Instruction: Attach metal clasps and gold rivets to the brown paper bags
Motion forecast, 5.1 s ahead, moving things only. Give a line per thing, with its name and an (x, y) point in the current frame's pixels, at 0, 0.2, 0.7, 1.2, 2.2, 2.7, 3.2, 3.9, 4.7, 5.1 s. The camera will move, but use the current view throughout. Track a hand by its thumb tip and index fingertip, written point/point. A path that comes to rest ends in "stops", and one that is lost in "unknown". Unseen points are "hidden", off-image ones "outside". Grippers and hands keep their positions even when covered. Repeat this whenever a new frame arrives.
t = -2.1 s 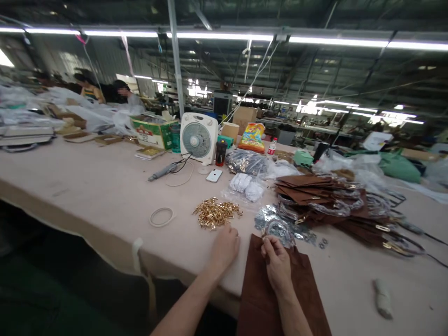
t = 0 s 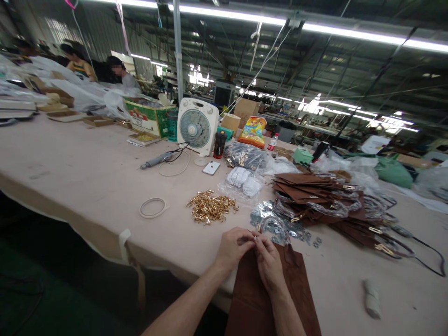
brown bag panel with handle: (270, 294) (270, 294) (270, 294) (270, 294) (270, 294) (270, 294) (270, 294) (270, 294) (278, 314) (294, 312)
gold twist clasp: (255, 237) (255, 237) (250, 237) (249, 237) (251, 237) (257, 240) (255, 240) (258, 239) (287, 258) (291, 258)
left hand: (255, 243)/(256, 240) (255, 243)/(255, 239) (253, 245)/(252, 232) (255, 246)/(250, 235) (250, 244)/(254, 236) (257, 248)/(258, 235) (257, 245)/(257, 238) (259, 244)/(256, 244) (265, 249)/(257, 232) (268, 253)/(269, 248)
right hand: (259, 240)/(255, 238) (263, 239)/(259, 234) (252, 241)/(249, 234) (253, 241)/(249, 236) (256, 240)/(252, 239) (262, 240)/(254, 239) (258, 241)/(253, 236) (261, 244)/(256, 240) (294, 253)/(288, 252) (297, 255)/(290, 256)

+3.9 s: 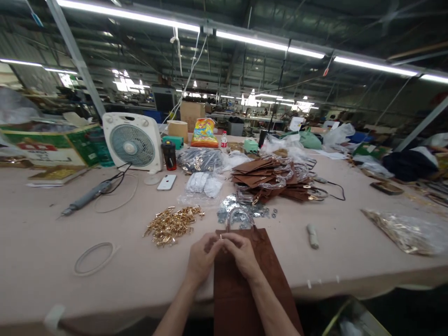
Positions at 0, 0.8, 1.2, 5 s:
gold twist clasp: (221, 237) (250, 240) (253, 239) (246, 237)
left hand: (222, 241)/(221, 242) (231, 242)/(222, 230) (231, 245)/(234, 239) (227, 245)/(236, 244)
right hand: (224, 241)/(220, 239) (253, 233)/(251, 235) (255, 235)/(253, 237) (249, 241)/(244, 237)

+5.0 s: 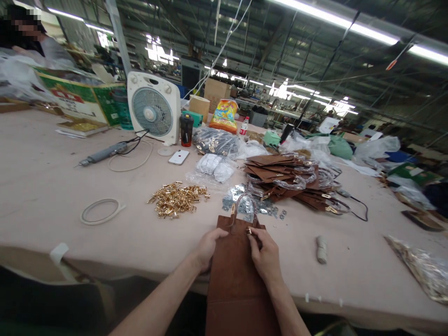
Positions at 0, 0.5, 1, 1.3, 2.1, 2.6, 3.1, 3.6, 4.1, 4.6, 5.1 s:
brown bag panel with handle: (239, 278) (239, 277) (239, 277) (239, 276) (241, 271) (239, 267) (233, 259) (234, 257) (232, 248) (235, 252) (233, 274)
gold twist clasp: (249, 231) (245, 232) hidden hidden (244, 234) (243, 233) (237, 240) hidden hidden hidden hidden
small gold rivet: hidden hidden hidden hidden hidden hidden hidden hidden hidden (192, 205) (235, 228)
right hand: (253, 236)/(248, 231) (250, 238)/(244, 230) (251, 238)/(245, 231) (247, 238)/(241, 231) (246, 248)/(237, 230) (252, 245)/(253, 229) (239, 253)/(239, 242) (204, 217)/(204, 209) (188, 216)/(187, 210) (189, 209)/(190, 210) (238, 221)/(241, 214)

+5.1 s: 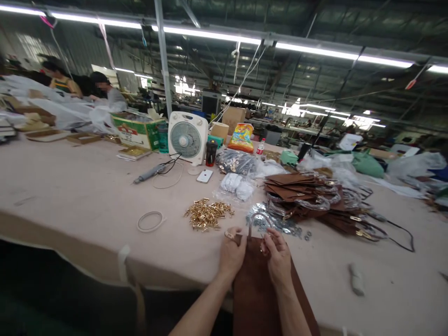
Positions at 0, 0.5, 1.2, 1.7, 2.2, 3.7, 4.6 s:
brown bag panel with handle: (265, 287) (263, 290) (267, 293) (267, 290) (265, 286) (260, 267) (268, 285)
small gold rivet: (264, 243) (259, 240) (252, 247) (250, 246) (245, 244) hidden hidden
left hand: (243, 236)/(242, 231) (244, 238)/(242, 235) (243, 240)/(247, 241) (243, 239)/(248, 238) (242, 240)/(245, 240) (242, 245)/(242, 234) (238, 243)/(241, 236)
right hand: (267, 236)/(267, 230) (260, 243)/(258, 241) (254, 250)/(253, 243) (250, 250)/(251, 244) (248, 249)/(248, 245) (216, 229)/(214, 234) (244, 235)/(243, 226)

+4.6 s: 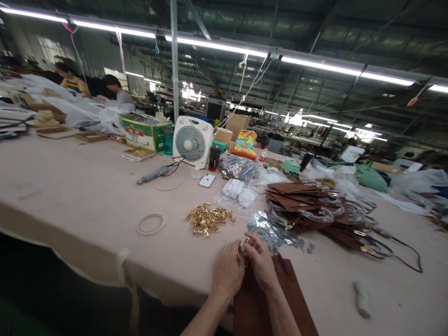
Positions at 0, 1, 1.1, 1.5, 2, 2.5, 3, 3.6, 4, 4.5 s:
brown bag panel with handle: (272, 299) (272, 299) (272, 299) (272, 299) (276, 313) (272, 315) (272, 318) (277, 314) stops
small gold rivet: (246, 240) (251, 248) (251, 248) (250, 248) (286, 252) (299, 271) (296, 271) (298, 263) stops
left hand: (240, 251)/(243, 244) (248, 255)/(251, 243) (248, 255)/(251, 245) (249, 254)/(251, 249) (243, 241)/(240, 236) (249, 236)/(252, 229) (284, 263)/(284, 263) (300, 244)/(299, 249) (294, 282)/(277, 252) (294, 280)/(277, 254)
right hand: (246, 243)/(246, 234) (253, 247)/(249, 245) (253, 248)/(249, 246) (253, 249)/(248, 247) (290, 255)/(284, 250) (302, 273)/(297, 269) (301, 275)/(296, 271) (302, 267)/(297, 264) stops

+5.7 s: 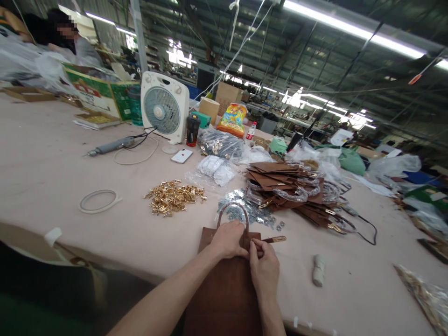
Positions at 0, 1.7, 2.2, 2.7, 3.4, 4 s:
brown bag panel with handle: (225, 287) (212, 284) (217, 296) (222, 295) (214, 295) (217, 290)
right hand: (253, 243)/(253, 242) (283, 281)/(238, 264) (277, 272)/(262, 239) (264, 259)/(263, 237) (253, 251)/(257, 240) (248, 247)/(249, 237)

